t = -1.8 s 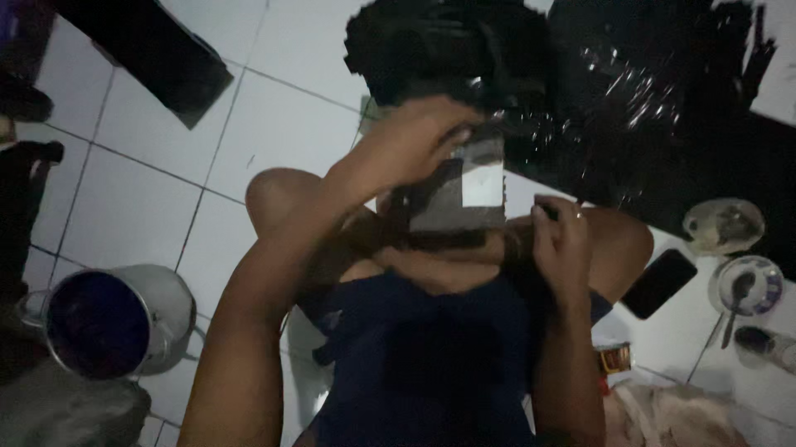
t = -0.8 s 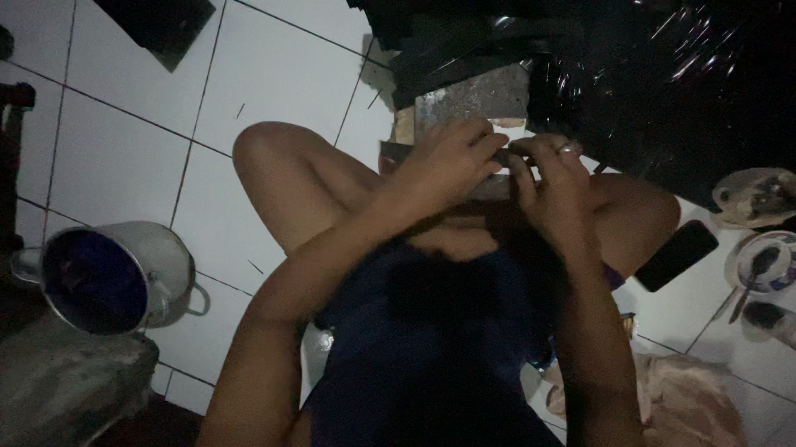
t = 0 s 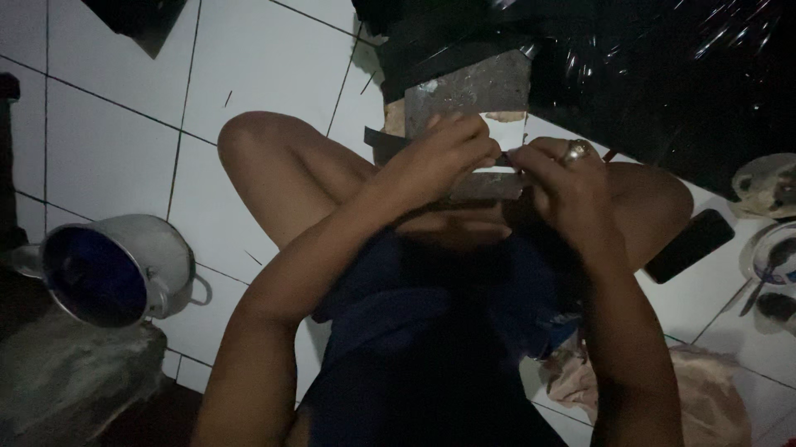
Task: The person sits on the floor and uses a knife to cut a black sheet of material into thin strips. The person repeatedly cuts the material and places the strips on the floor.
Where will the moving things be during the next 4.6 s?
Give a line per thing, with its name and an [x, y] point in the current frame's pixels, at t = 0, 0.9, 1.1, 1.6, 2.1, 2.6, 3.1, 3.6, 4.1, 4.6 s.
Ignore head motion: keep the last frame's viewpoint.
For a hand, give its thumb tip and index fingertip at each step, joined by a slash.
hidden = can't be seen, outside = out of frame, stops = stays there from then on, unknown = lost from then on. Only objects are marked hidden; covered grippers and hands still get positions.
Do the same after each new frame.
black plastic strip: [502, 159] [521, 147] [528, 149] [528, 145] [530, 142] [527, 142] [527, 141] [563, 139] [534, 135] [495, 157]
left hand: [487, 166]/[491, 159] [501, 162]/[512, 150] [501, 161]/[516, 149] [504, 158]/[517, 146] [511, 154]/[519, 143] [512, 155]/[523, 142] [513, 160]/[536, 142] [519, 160]/[535, 142] [511, 156]/[529, 136] [470, 167]/[489, 137]
right hand: [530, 172]/[514, 153] [545, 134]/[541, 146] [553, 128]/[544, 140] [561, 115]/[552, 132] [560, 111]/[555, 123] [557, 108]/[552, 116] [554, 117]/[549, 121] [778, 119]/[754, 118] [451, 300]/[457, 271] [518, 167]/[516, 144]

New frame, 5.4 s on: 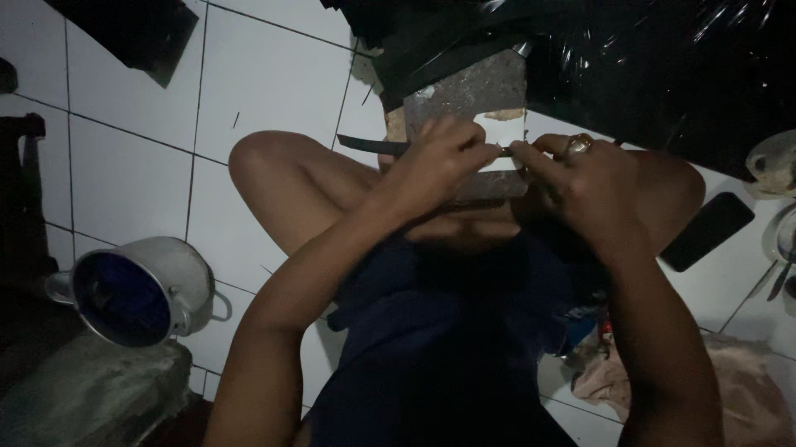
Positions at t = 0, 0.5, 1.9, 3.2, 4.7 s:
black plastic strip: [502, 151] [517, 152] [525, 144] [534, 137] hidden
left hand: [483, 164]/[499, 153] [485, 166]/[505, 153] [491, 156]/[513, 146] [498, 156]/[522, 141] [501, 162]/[524, 142]
right hand: [537, 173]/[517, 147] [552, 160]/[539, 135] [553, 107]/[548, 123] [560, 96]/[560, 107] [622, 47]/[635, 35]

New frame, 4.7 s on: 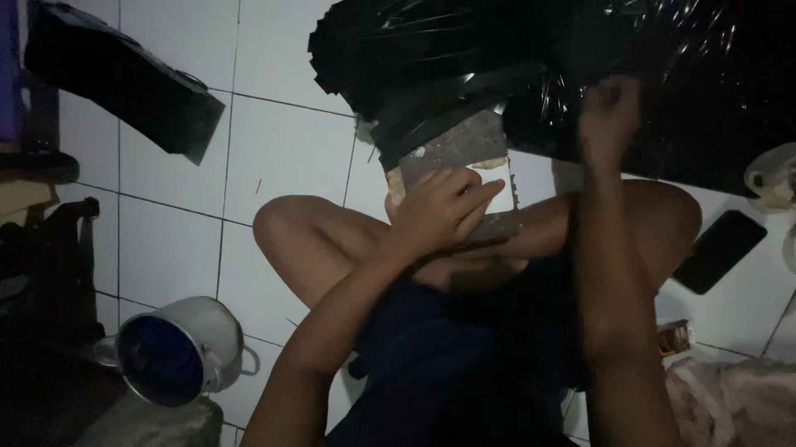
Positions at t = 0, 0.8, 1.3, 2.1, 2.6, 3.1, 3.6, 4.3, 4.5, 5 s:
black plastic strip: hidden hidden [482, 91] [466, 201] [491, 201] [491, 204] [498, 206] [516, 190] stops
left hand: [485, 202]/[503, 184] [487, 204]/[501, 189] [458, 142]/[458, 105] [438, 220]/[439, 191] [485, 212]/[488, 192] [487, 218]/[485, 197] [477, 215]/[488, 207] [497, 203]/[507, 191] [493, 208]/[503, 196] [489, 208]/[502, 198]
right hand: [595, 87]/[605, 75] [503, 69]/[495, 33] [515, 89]/[493, 43] [513, 201]/[506, 182] [506, 205]/[502, 187] [509, 208]/[503, 192] [532, 217]/[508, 198] [533, 168]/[530, 180] [540, 168]/[534, 182] [545, 158]/[539, 170]

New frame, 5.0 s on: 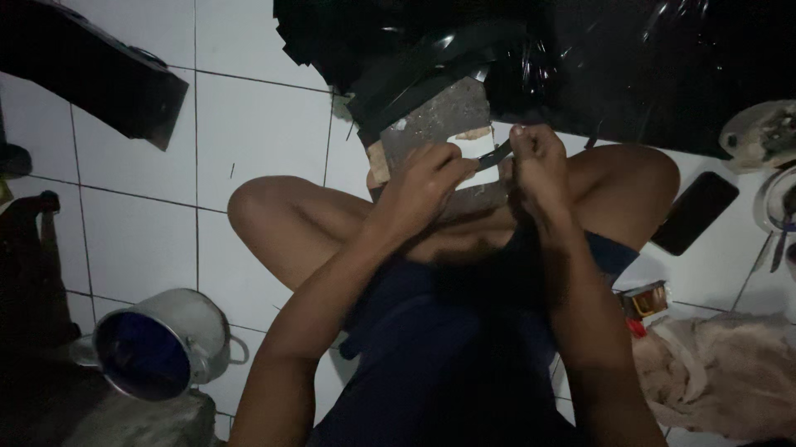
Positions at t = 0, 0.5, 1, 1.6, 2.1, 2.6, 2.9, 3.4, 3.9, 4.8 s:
black plastic strip: [494, 156] [495, 154] [496, 153] [502, 144] [489, 152] [470, 163] [450, 175] [462, 170] [368, 179] [477, 165]
left hand: [462, 178]/[474, 166] [465, 173]/[475, 162] [473, 174]/[480, 164] [479, 178]/[486, 161] [492, 171]/[494, 150] [455, 183]/[471, 154] [421, 189]/[432, 160] [456, 181]/[460, 163] [447, 193]/[462, 174] [447, 190]/[462, 172]
right hand: [515, 126]/[510, 139] [519, 122]/[517, 133] [525, 121]/[527, 127] [531, 117]/[534, 126] [785, 85]/[791, 89] [459, 277]/[465, 255] [489, 182]/[485, 158] [479, 176]/[473, 160] [505, 190]/[479, 170] [493, 141]/[494, 156]

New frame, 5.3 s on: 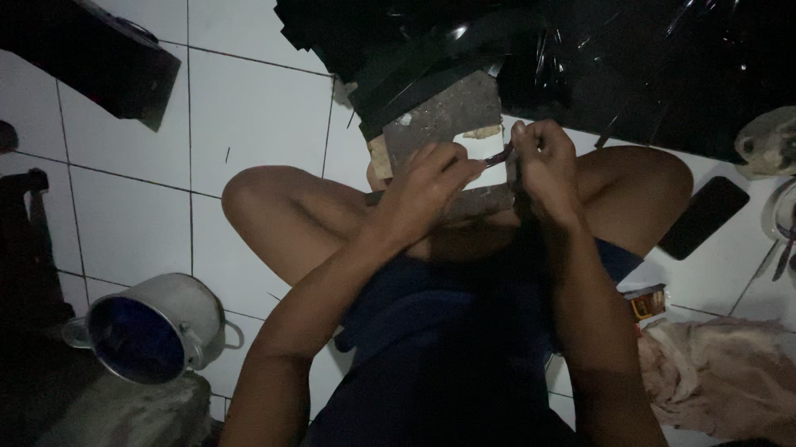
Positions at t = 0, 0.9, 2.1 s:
black plastic strip: [498, 158] [504, 151] [512, 152]
left hand: [468, 178]/[481, 165] [477, 179]/[488, 164] [491, 180]/[499, 168]
right hand: [517, 125]/[515, 139] [523, 105]/[527, 119] [541, 108]/[534, 118]

